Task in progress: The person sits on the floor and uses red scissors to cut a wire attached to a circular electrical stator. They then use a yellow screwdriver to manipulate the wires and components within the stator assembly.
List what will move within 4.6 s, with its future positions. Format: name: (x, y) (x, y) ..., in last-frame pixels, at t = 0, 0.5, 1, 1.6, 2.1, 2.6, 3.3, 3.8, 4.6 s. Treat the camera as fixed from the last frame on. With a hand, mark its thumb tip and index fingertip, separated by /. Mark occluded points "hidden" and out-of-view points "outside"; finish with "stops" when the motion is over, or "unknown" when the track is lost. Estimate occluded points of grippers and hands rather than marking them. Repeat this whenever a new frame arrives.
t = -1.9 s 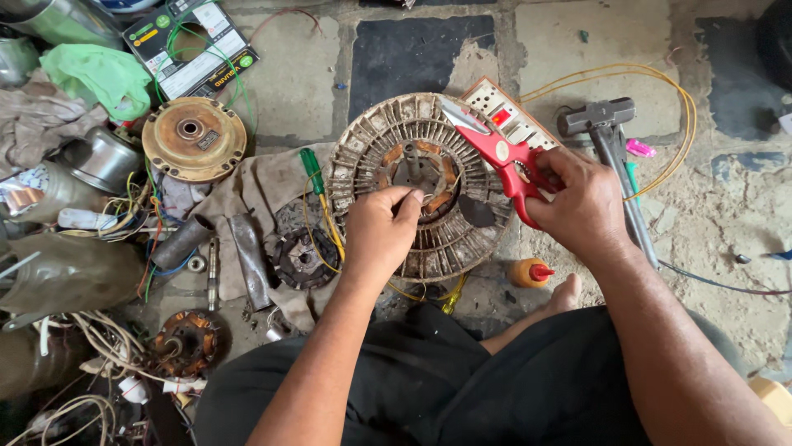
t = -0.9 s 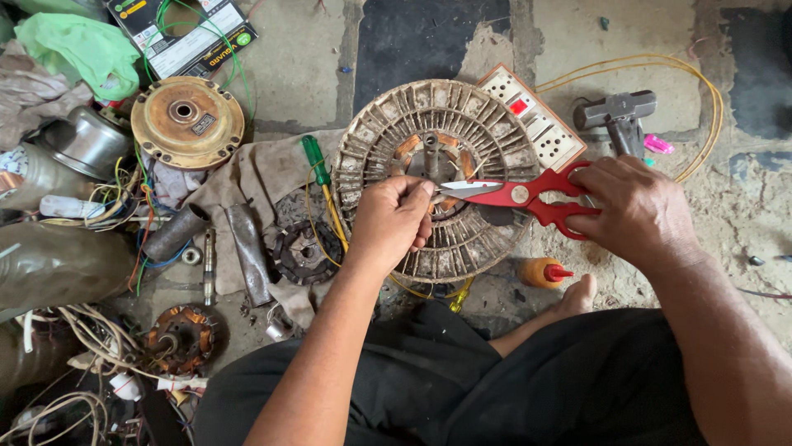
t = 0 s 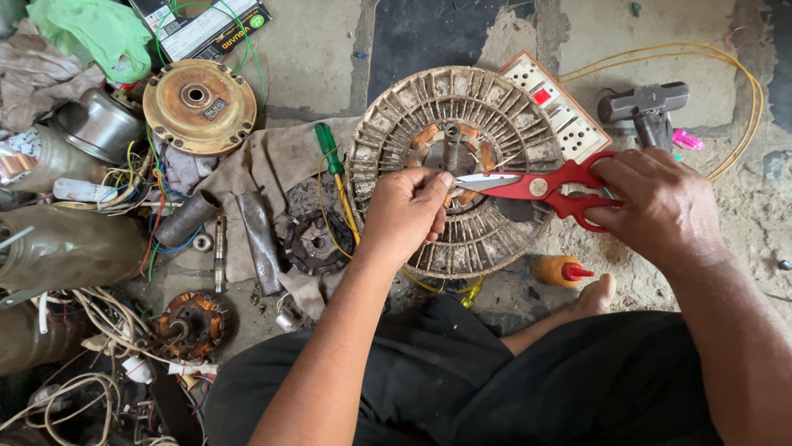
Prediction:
right hand: (590, 212)/(598, 169) (590, 212)/(600, 179) (587, 216)/(596, 181) (587, 214)/(591, 179) (581, 219)/(585, 180) (586, 214)/(591, 176) (584, 216)/(592, 186) (575, 215)/(582, 181) (580, 219)/(591, 186)

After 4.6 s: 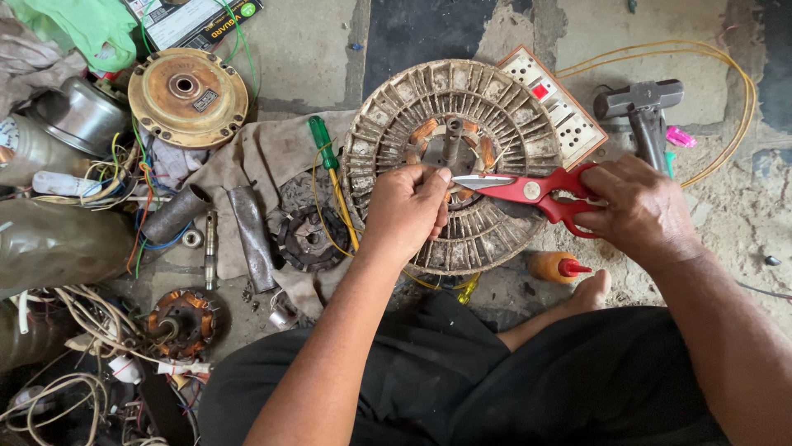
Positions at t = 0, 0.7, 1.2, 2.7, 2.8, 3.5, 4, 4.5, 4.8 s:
red-handled scissors: (533, 190) (534, 192) (534, 191) (554, 178) (554, 178) (564, 166) (556, 144) (533, 144) (530, 141)
thin stator lead wire: (452, 182) (452, 183) (453, 183) (460, 181) (459, 180) (470, 180) (478, 171) hidden hidden
left hand: (448, 173)/(453, 189) (447, 174)/(453, 190) (448, 172)/(454, 191) (453, 179)/(453, 184) (453, 176)/(445, 180) (469, 186)/(461, 182) (465, 177)/(463, 165) (482, 171)/(488, 146) (473, 179)/(484, 155)
right hand: (574, 217)/(585, 184) (579, 215)/(585, 185) (576, 222)/(583, 186) (595, 211)/(605, 173) (594, 211)/(605, 172) (600, 201)/(614, 168) (591, 195)/(619, 163) (580, 195)/(597, 157) (553, 183)/(567, 148)

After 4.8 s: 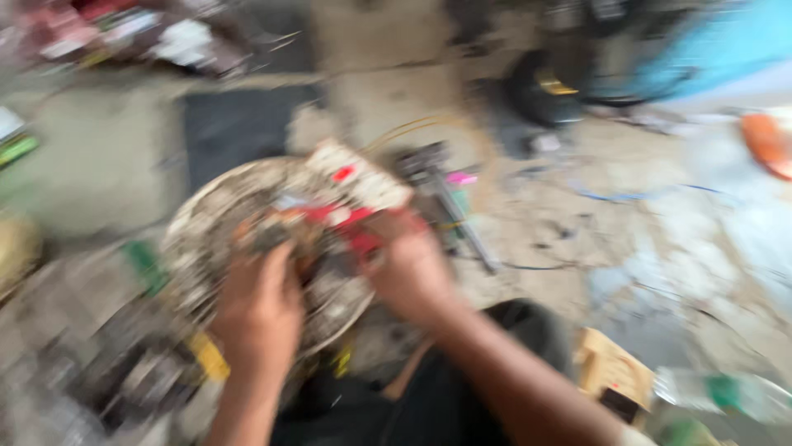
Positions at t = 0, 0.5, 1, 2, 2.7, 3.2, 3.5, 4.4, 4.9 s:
red-handled scissors: (340, 218) (359, 201) stops
thin stator lead wire: hidden hidden (294, 253) (263, 264) (305, 238) (322, 228) (314, 217) (306, 243) (310, 249)
left hand: (285, 270)/(285, 248) (270, 274)/(269, 244) (285, 260)/(280, 262) (250, 258)/(239, 271) (289, 256)/(280, 245) (318, 227)/(310, 224) (310, 222)/(302, 220) (302, 254)/(295, 237) (303, 259)/(292, 231)
right hand: (355, 253)/(354, 222) (334, 265)/(323, 239) (574, 183)/(655, 148) (280, 265)/(271, 249) (310, 256)/(309, 239) (401, 241)/(401, 218) outside (323, 251)/(319, 242) (324, 245)/(319, 243)

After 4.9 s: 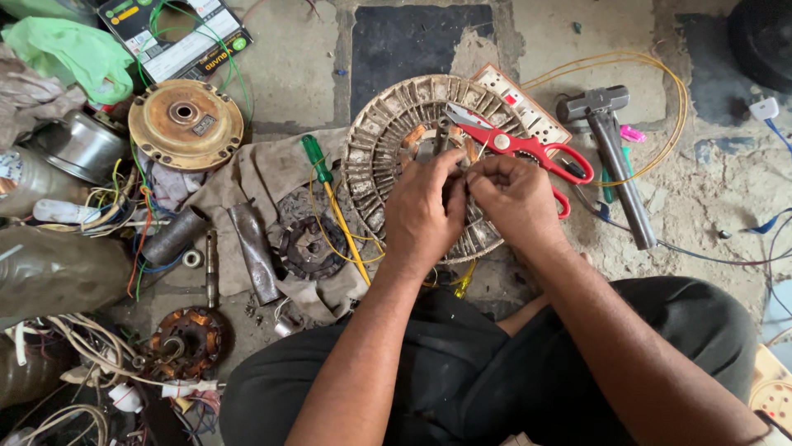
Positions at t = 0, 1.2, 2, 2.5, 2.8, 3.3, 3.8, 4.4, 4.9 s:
small dark sandpaper piece: (510, 188) (510, 188) (510, 188) (510, 188) (510, 188) (510, 188) (488, 194) (485, 174) (472, 177)
thin stator lead wire: (464, 176) (462, 181) (462, 185) (456, 182) (455, 186) (450, 186) (462, 180) (463, 176) (458, 174)
left hand: (458, 183)/(460, 151) (454, 185)/(453, 175) (452, 192)/(451, 182) (448, 185)/(426, 159) (445, 177)/(430, 182) (441, 187)/(442, 169) (457, 186)/(453, 177) stops
right hand: (475, 177)/(469, 175) (469, 178)/(465, 178) (464, 183)/(459, 180) (466, 184)/(464, 188) (474, 181)/(469, 179) (601, 163)/(599, 156) (492, 206)/(492, 181) (489, 181)/(487, 168) (472, 181)/(473, 177)

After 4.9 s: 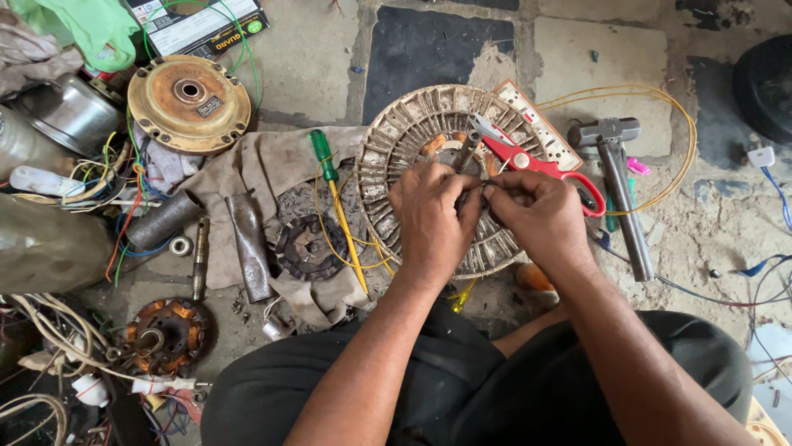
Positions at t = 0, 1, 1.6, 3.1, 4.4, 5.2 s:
small dark sandpaper piece: (486, 188) (487, 188) (559, 178) (511, 177) (531, 161) (598, 149)
right hand: (492, 193)/(491, 189) (489, 192)/(491, 185) (561, 174)/(560, 169) (524, 189)/(528, 178) (532, 178)/(548, 145) (587, 165)/(620, 126)

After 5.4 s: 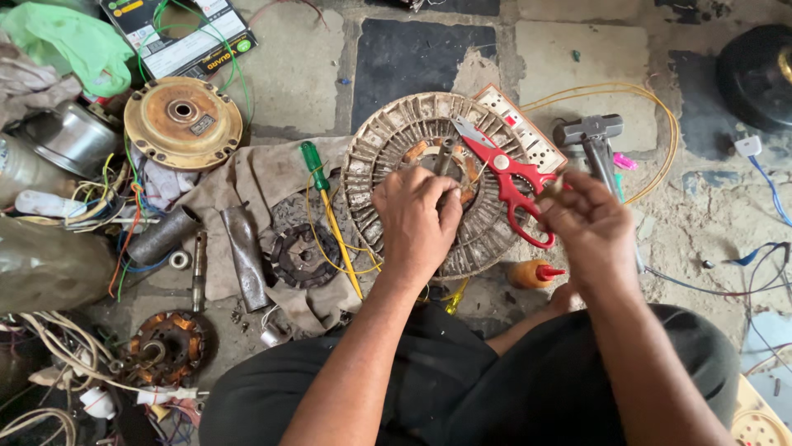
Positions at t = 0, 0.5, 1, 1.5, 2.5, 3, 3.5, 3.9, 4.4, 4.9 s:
small dark sandpaper piece: (551, 190) (478, 177) (475, 176) (547, 168) (470, 196) hidden hidden hidden hidden hidden
right hand: (547, 203)/(559, 175) (477, 193)/(476, 162) (477, 195)/(474, 159) (539, 188)/(565, 145) (476, 202)/(472, 188) (472, 197)/(471, 191) (467, 195)/(463, 197) stops

